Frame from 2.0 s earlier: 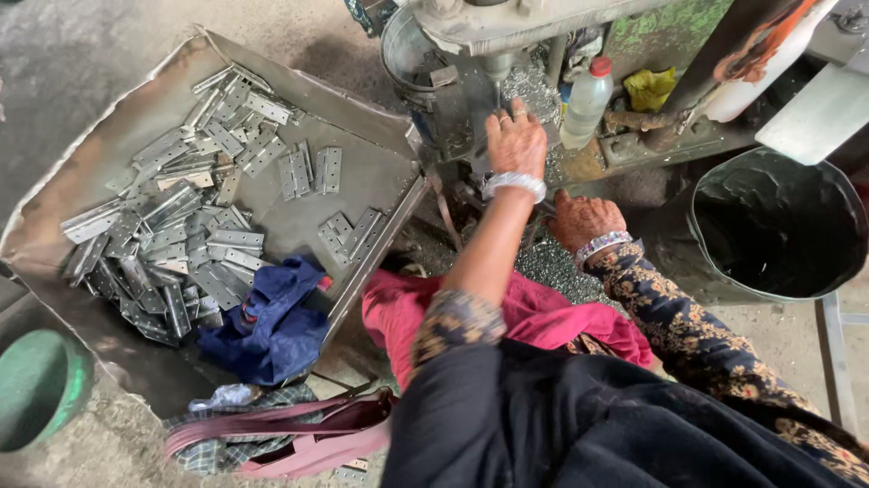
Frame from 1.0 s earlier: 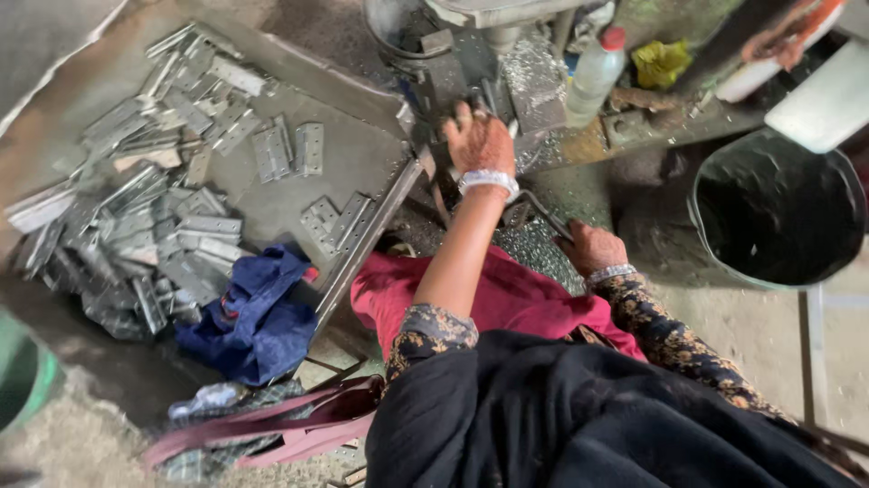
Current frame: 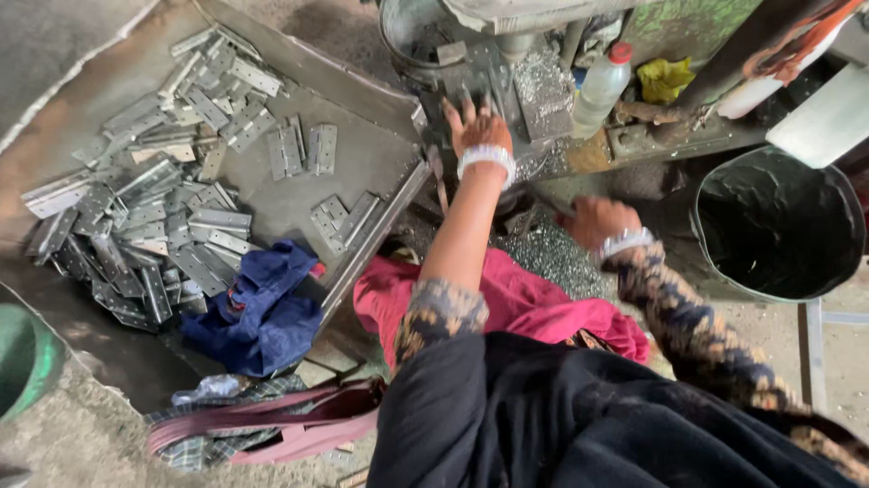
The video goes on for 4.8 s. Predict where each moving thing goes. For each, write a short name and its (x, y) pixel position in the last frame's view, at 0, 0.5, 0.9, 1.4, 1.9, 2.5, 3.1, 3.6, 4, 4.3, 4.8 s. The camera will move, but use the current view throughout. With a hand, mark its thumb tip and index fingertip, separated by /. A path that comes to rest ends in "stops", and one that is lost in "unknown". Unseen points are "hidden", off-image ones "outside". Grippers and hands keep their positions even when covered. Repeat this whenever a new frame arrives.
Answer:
bent metal lever handle: (553, 206) (555, 211) (562, 221) (548, 187) (548, 193) (544, 194) (553, 221) (552, 214) (552, 215) (547, 205) (545, 204)
steel hinge: (360, 220) (360, 220) (360, 220) (363, 203) (486, 123) (492, 136) (484, 121) (480, 94) (479, 89) (498, 150) (494, 137)
left hand: (494, 131)/(492, 123) (499, 112)/(491, 102) (500, 141)/(488, 116) (373, 218)/(354, 197) (501, 125)/(492, 107) (509, 170)/(502, 150) (508, 146)/(495, 125) (500, 134)/(495, 120) (504, 133)/(493, 117) (511, 164)/(512, 152) (510, 158)/(494, 146)
right hand: (558, 228)/(584, 221) (557, 233)/(581, 233) (570, 237)/(589, 222) (557, 200)/(582, 186) (553, 209)/(574, 193) (546, 215)/(569, 194) (557, 236)/(581, 230) (554, 232)/(577, 225) (552, 232)/(576, 228) (544, 219)/(569, 210) (541, 223)/(572, 208)

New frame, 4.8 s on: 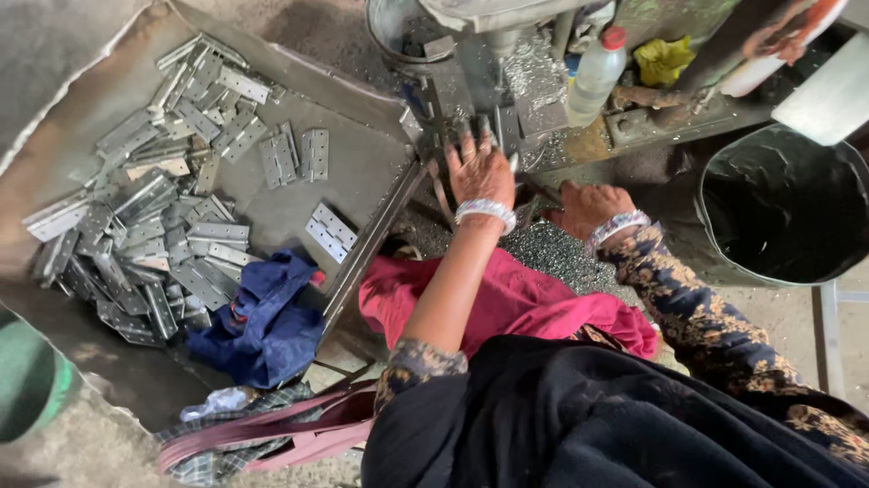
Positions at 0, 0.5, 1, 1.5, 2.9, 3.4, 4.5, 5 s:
bent metal lever handle: (546, 197) (554, 217) (556, 204) (550, 208) (534, 166) (528, 162) (547, 208) (548, 217)
steel hinge: (489, 133) (481, 110) (476, 89) (475, 81) (474, 62) (474, 62) hidden hidden
steel hinge: (277, 160) (277, 160) (277, 160) (277, 160) (286, 148) (356, 160) (473, 104) (475, 92)
steel hinge: hidden hidden hidden hidden hidden (373, 149) (368, 172) (368, 172)
steel hinge: (315, 155) (315, 155) (315, 155) (315, 155) (314, 145) (385, 159) (383, 186) (383, 186)
left hand: (508, 152)/(490, 140) (508, 134)/(494, 119) (496, 122)/(486, 108) (494, 120)/(484, 106) (321, 153)/(315, 164) (367, 162)/(365, 163) (504, 128)/(485, 117) (498, 129)/(489, 110)
right hand: (542, 216)/(574, 199) (554, 229)/(578, 230) (557, 225)/(581, 223) (557, 225)/(577, 223) (556, 168)/(572, 170) (548, 164)/(561, 164) (567, 222)/(573, 208) (564, 225)/(578, 210)

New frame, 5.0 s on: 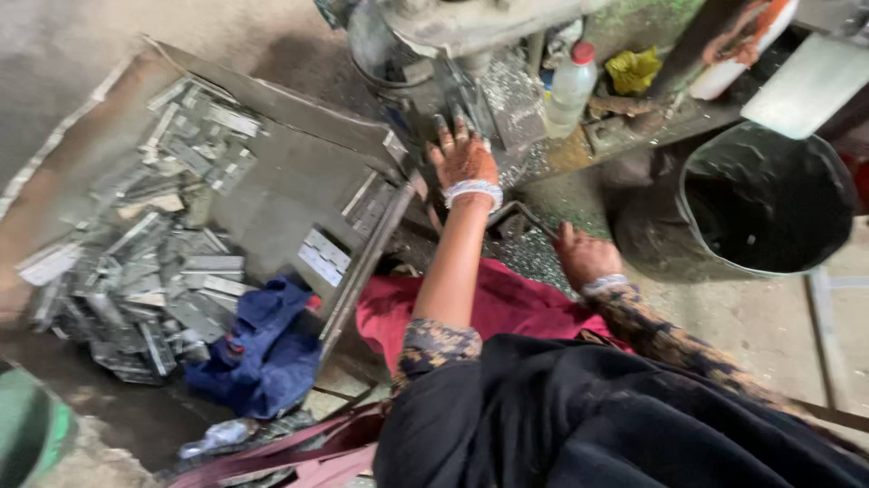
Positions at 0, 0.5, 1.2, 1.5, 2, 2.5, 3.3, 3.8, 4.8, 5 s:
bent metal lever handle: (540, 226) (541, 227) (523, 191) (515, 190) (520, 195) (534, 211) (539, 225) (537, 210) (520, 186) (534, 203)
steel hinge: (459, 111) (454, 108) (467, 135) (488, 116) (471, 137) (468, 128) (457, 115) (448, 95) (459, 91) (459, 91)
left hand: (484, 145)/(474, 127) (472, 135)/(462, 122) (486, 152)/(464, 130) (498, 141)/(492, 122) (485, 164)/(474, 158) (497, 148)/(470, 133) (481, 141)/(469, 130) (473, 133)/(467, 120) (354, 197)/(350, 189) (346, 209)/(334, 205)
right hand: (556, 233)/(569, 218) (554, 239)/(565, 222) (539, 200)/(548, 205) (534, 192)/(542, 194) (540, 193)/(550, 196) (549, 228)/(563, 218) (543, 240)/(562, 236) (545, 235)/(566, 235) (533, 185)/(554, 166) (541, 211)/(558, 197)

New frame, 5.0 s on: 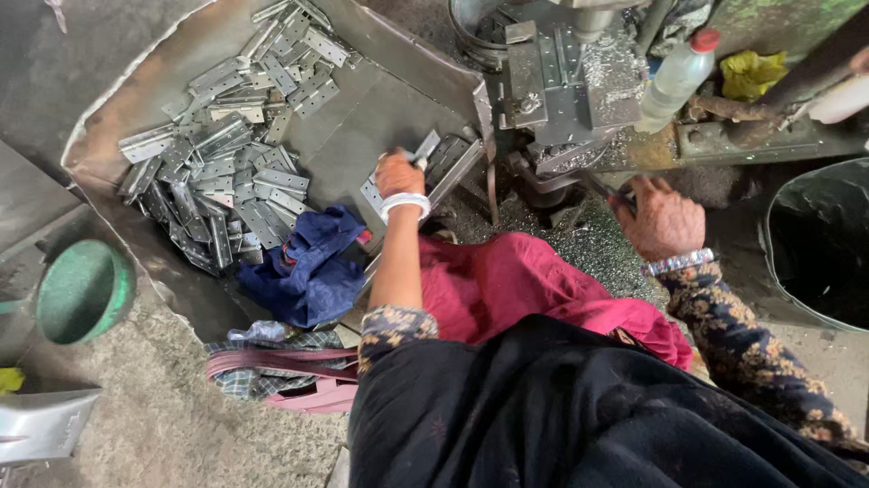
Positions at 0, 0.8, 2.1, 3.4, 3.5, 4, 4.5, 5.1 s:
bent metal lever handle: (604, 191) (632, 231) (603, 211) (602, 220) (602, 217) (603, 180) (600, 188) (604, 218)
steel hinge: (424, 149) (609, 176) (552, 106) (549, 62) (547, 66) (591, 78) (556, 93) (552, 75)
left hand: (412, 159)/(402, 152) (600, 188)/(603, 175) (565, 134)/(551, 124) (556, 97)/(552, 86) (558, 102)/(552, 91) (582, 108)/(584, 94) (577, 126)/(560, 116) (569, 113)/(559, 106)
right hand: (610, 200)/(632, 190) (631, 184)/(631, 174) (600, 234)/(621, 237) (602, 239)/(621, 239) (602, 238)/(623, 235) (614, 184)/(628, 180) (620, 206)/(634, 200) (611, 225)/(634, 227)

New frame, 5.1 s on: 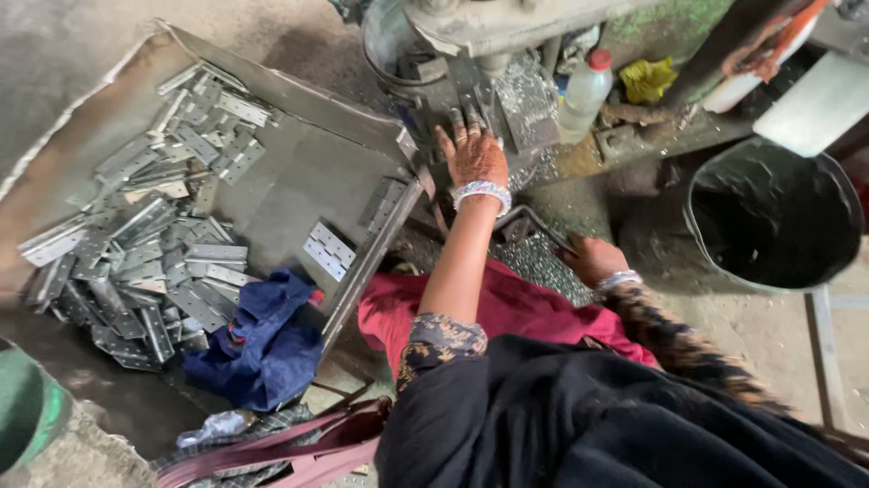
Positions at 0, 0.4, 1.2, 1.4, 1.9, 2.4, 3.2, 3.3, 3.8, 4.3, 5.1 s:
bent metal lever handle: (549, 232) (549, 231) (540, 204) (529, 183) (531, 187) (540, 209) (545, 236) (541, 231) (534, 219) (532, 212) (528, 198)
steel hinge: (471, 108) (468, 99) (472, 91) (472, 91) (472, 91) (472, 91) hidden hidden hidden hidden hidden
steel hinge: (384, 205) (384, 205) (386, 196) (387, 195) (371, 199) (484, 147) (474, 117) (469, 112) (461, 102) (482, 149) (474, 140)
left hand: (495, 139)/(485, 134) (489, 130)/(479, 119) (415, 193)/(397, 176) (390, 197)/(353, 172) (358, 200)/(348, 197) (506, 165)/(491, 153) (488, 147)/(475, 135) (484, 143)/(473, 132) (475, 136)/(467, 125) (476, 172)/(467, 143) (491, 166)/(473, 156)
right hand: (556, 236)/(578, 233) (553, 240)/(574, 237) (560, 198)/(577, 178) (544, 162)/(563, 144) (548, 186)/(572, 174) (541, 233)/(561, 206) (543, 250)/(564, 248) (544, 248)/(567, 248) (541, 245)/(562, 246) (518, 203)/(534, 186) (530, 209)/(551, 199)

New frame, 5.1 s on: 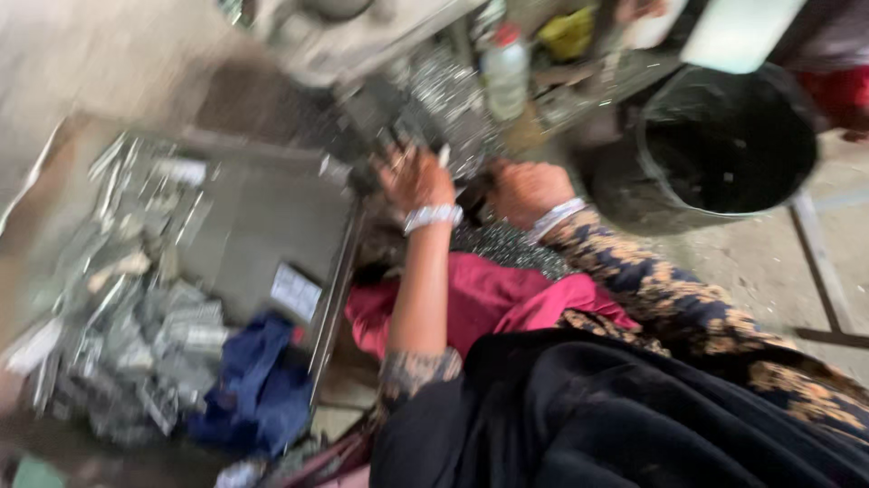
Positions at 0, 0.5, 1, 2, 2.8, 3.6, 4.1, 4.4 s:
bent metal lever handle: (482, 183) (504, 210) (507, 205) (501, 195) (497, 194) (511, 204) (515, 213) (510, 198)
steel hinge: (295, 291) (295, 291) (295, 291) (295, 291) (418, 140) (399, 120) (397, 120) (387, 114)
steel hinge: (414, 138) (400, 126) (397, 112) (398, 92) (398, 92) hidden hidden hidden
left hand: (441, 159)/(421, 152) (441, 149)/(417, 141) (428, 140)/(422, 135) (375, 206)/(366, 193) (437, 148)/(420, 136) (434, 134)/(420, 124) (435, 151)/(423, 135) (424, 137)/(415, 130)
right hand: (486, 193)/(505, 177) (508, 226)/(533, 223) (513, 222)/(537, 213) (522, 204)/(529, 183) (506, 214)/(518, 180) (519, 221)/(541, 208) (515, 222)/(536, 215) (517, 218)/(540, 208)

